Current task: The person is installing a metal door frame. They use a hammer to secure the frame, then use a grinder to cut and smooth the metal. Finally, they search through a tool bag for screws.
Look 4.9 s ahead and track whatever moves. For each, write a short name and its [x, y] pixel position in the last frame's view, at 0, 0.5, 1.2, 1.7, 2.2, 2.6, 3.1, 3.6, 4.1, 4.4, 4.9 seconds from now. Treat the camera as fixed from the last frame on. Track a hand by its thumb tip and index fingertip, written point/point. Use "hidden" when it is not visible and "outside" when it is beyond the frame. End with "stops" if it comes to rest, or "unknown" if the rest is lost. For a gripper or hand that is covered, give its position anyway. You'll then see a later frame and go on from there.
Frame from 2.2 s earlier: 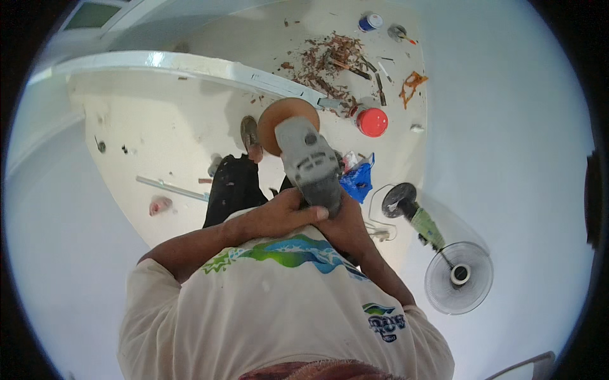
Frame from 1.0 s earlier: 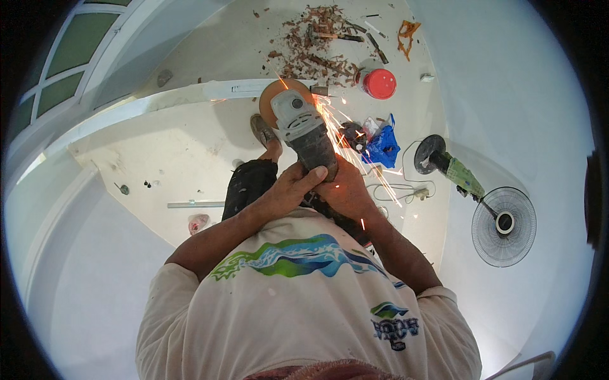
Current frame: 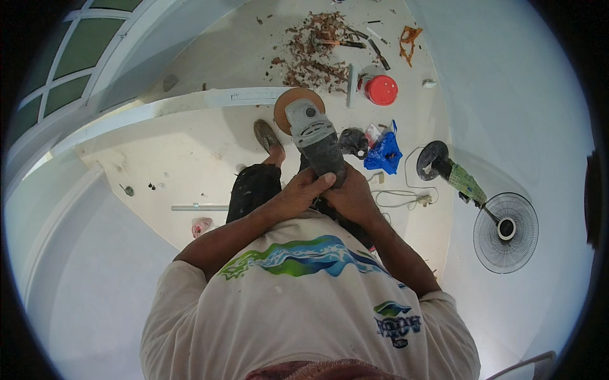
grey cordless angle grinder: [314, 138] [320, 137] [389, 179] [374, 207] [358, 214] [363, 210] [351, 212] [326, 235] [322, 240] [334, 226] [310, 198]
white door: [176, 104] [176, 104] [176, 104] [176, 104] [120, 133] [120, 130] [130, 128] [188, 135] [238, 73] [238, 73] hidden
left hand: [331, 173]/[339, 171] [340, 176]/[343, 173] [301, 126]/[310, 89] [270, 118]/[270, 83] [216, 104]/[216, 78] [220, 102]/[217, 78] [230, 102]/[236, 73] [272, 100]/[300, 89] [312, 164]/[328, 157] [335, 189]/[338, 180] [320, 182]/[332, 176]
right hand: [320, 187]/[329, 166] [324, 189]/[332, 172] [379, 193]/[376, 197] [365, 216]/[358, 220] [352, 219]/[345, 224] [346, 221]/[339, 227] [335, 228]/[326, 233] [316, 244]/[309, 246] [316, 245]/[313, 245] [331, 233]/[326, 237] [305, 195]/[303, 202]

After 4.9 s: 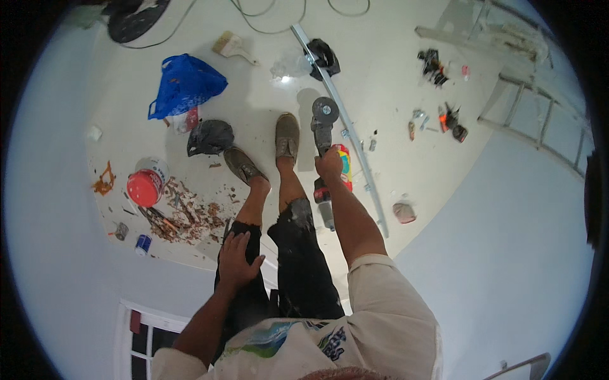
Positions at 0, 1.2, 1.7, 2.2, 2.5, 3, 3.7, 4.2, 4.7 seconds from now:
grey cordless angle grinder: [323, 133] [320, 134] [338, 137] hidden hidden hidden hidden hidden hidden
left hand: [259, 257]/[246, 234] [249, 246]/[243, 231] [178, 195]/[182, 199] [163, 42]/[161, 53] outside unknown
right hand: [317, 157]/[331, 150] [304, 156]/[310, 155] [332, 202]/[323, 203] [400, 118]/[397, 107] [385, 66]/[384, 66] unknown

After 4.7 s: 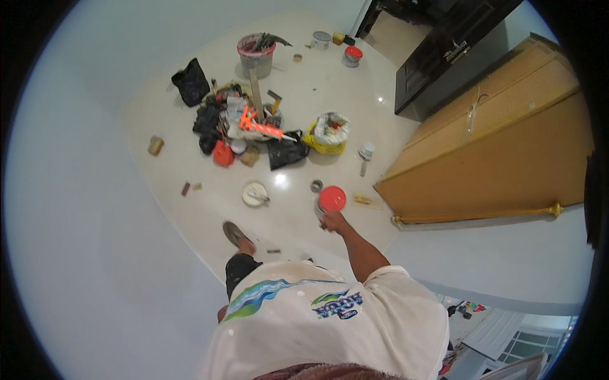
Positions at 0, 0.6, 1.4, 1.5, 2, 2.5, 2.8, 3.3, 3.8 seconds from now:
red corded angle grinder: hidden hidden [222, 100] [222, 101] [204, 104] [180, 121] [178, 119] [183, 113] [183, 113]
crumpled black plastic bag: [207, 119] [207, 119] [207, 119] [207, 119] [192, 120] [195, 125] [192, 115] stops
black battery pack: hidden hidden [220, 94] [220, 94] [220, 94] [220, 94] [220, 94] [223, 92] [196, 99]
left hand: [236, 307]/[233, 307] [172, 160]/[169, 165] [192, 142]/[192, 147] [191, 144]/[191, 148] [196, 149]/[200, 153] [192, 147]/[192, 152] [192, 147]/[190, 150] [193, 147]/[193, 153] [193, 152]/[195, 156]
right hand: [320, 228]/[322, 230] [263, 200]/[262, 199] [217, 104]/[218, 109] [222, 99]/[223, 106] [196, 108]/[203, 107] [174, 126]/[182, 126] [173, 122]/[181, 121] [219, 98]/[225, 93] [196, 107]/[200, 103]

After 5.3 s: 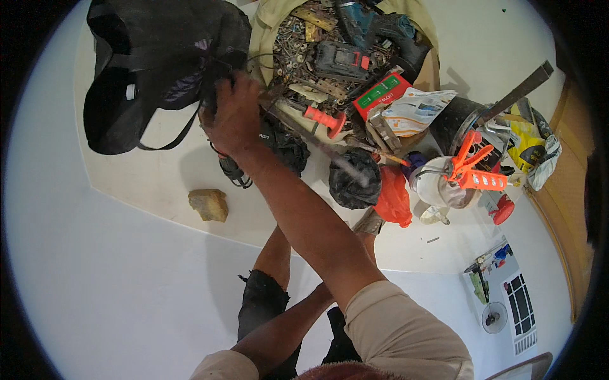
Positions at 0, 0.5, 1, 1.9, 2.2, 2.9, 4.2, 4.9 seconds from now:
black battery charger with cord: [217, 87] [238, 126] stops
black battery with red latch: [341, 60] [341, 60] [316, 77] [243, 95] stops
metal try square: [309, 138] hidden hidden [274, 112] [277, 121] stops
left hand: [372, 282]/[369, 268] [371, 279]/[365, 267] [372, 274]/[363, 267] [367, 285]/[367, 272] [365, 289]/[363, 274] [365, 289]/[364, 274] [364, 295]/[364, 278] [366, 288]/[365, 272]
right hand: [213, 108]/[224, 83] [266, 94]/[271, 69] [320, 92]/[334, 63] [279, 64]/[297, 55] [287, 78]/[301, 68] [304, 67]/[316, 53] [323, 76]/[327, 62] [315, 65]/[323, 48]

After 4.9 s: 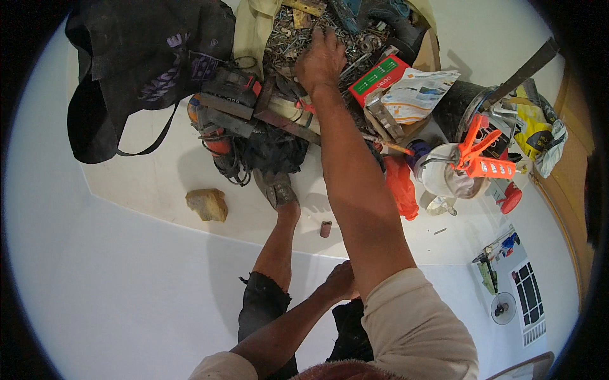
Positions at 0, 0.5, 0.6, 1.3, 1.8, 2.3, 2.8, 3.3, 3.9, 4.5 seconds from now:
small screw: hidden hidden hidden hidden hidden hidden [319, 35] [315, 34] [325, 50] [330, 93]
left hand: [372, 285]/[371, 269] [372, 283]/[370, 273] [374, 282]/[372, 272] [370, 286]/[367, 272] [373, 282]/[370, 270] [372, 281]/[364, 276] [369, 276]/[364, 269] [373, 279]/[366, 272] [370, 280]/[365, 272] [365, 251]/[361, 244]
right hand: [306, 53]/[314, 35] [297, 61]/[304, 46] [303, 51]/[312, 38] [316, 42]/[318, 39] [317, 33]/[326, 27] [318, 39]/[327, 32] [314, 37]/[317, 34] [320, 43]/[316, 32] [334, 55]/[321, 42] [331, 96]/[331, 96]

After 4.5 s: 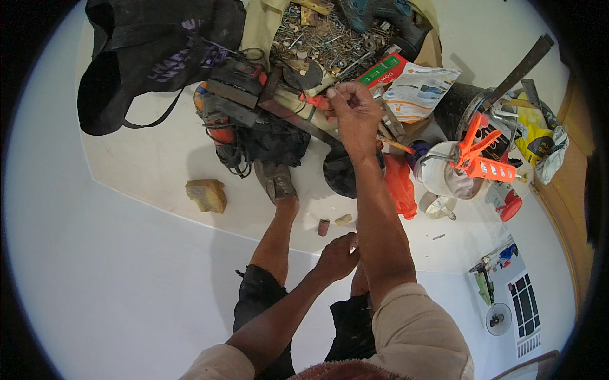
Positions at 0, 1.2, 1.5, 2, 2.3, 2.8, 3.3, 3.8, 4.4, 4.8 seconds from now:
brass metal plate: [312, 4] [312, 4] [303, 8] [310, 7] [291, 37] [290, 57] stops
right hand: [334, 89]/[334, 89] [312, 20]/[323, 3] [307, 23]/[319, 5] [311, 23]/[324, 21] [293, 47]/[299, 44] [303, 33]/[309, 19] [310, 40]/[312, 28] [318, 26]/[324, 22] [323, 31]/[328, 28] [324, 29]/[328, 25]

